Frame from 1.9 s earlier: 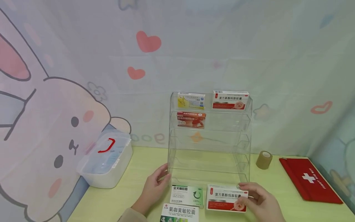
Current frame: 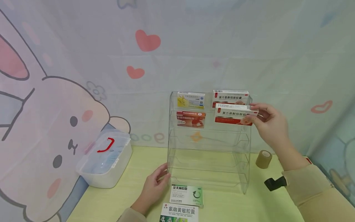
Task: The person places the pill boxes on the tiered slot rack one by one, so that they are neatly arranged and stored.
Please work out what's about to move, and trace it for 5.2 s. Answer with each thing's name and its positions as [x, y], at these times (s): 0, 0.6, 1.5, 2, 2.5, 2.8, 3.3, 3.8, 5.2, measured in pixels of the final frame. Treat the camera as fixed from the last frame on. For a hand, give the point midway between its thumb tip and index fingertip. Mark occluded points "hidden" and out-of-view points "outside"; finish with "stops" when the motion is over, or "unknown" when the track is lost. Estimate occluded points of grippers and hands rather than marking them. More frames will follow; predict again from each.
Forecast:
red and white pill box: [235, 115] [230, 111] [226, 119] stops
right hand: [243, 113] [237, 108] [232, 117] [233, 117] [234, 121] [231, 131] [222, 148] [211, 164] [201, 185]

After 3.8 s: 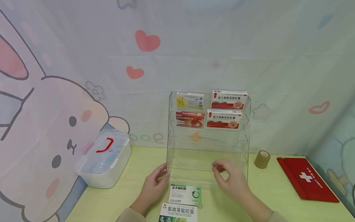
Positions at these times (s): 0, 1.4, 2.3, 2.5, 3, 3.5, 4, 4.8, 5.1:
white pill box with green ring logo: [185, 195] [185, 195] [185, 195] [185, 196] [185, 196] [186, 196] [186, 193] [189, 187] [191, 181]
right hand: [210, 164] [200, 185] [195, 192] [194, 192] [194, 194] [195, 190] [197, 190] [200, 185] [201, 181]

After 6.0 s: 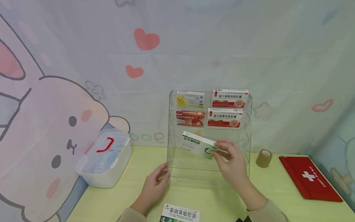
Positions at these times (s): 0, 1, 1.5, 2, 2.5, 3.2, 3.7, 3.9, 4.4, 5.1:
white pill box with green ring logo: [199, 145] [196, 133] [193, 136] [192, 135] [191, 135] stops
right hand: [209, 148] [206, 134] [202, 134] [202, 133] [201, 132] [198, 135] [199, 136] [199, 136] [200, 137] [195, 163]

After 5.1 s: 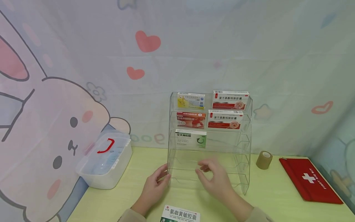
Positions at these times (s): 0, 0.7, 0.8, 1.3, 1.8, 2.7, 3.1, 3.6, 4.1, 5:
white pill box with green picture strip: [181, 216] [181, 216] [181, 216] [181, 216] [181, 216] [181, 216] [180, 216] [182, 215] [184, 216] [210, 174]
right hand: [195, 164] [189, 186] [189, 188] [187, 200] [186, 207] [185, 214] [185, 213] [186, 207] [189, 202] [214, 165]

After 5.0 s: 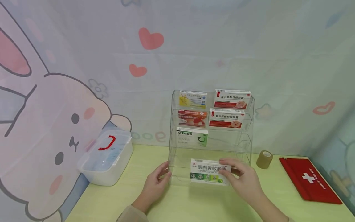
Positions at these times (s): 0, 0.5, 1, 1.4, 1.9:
white pill box with green picture strip: [210, 172] [229, 139] [231, 125] [231, 127] [229, 133]
right hand: [215, 164] [235, 137] [236, 123] [235, 125] [233, 130]

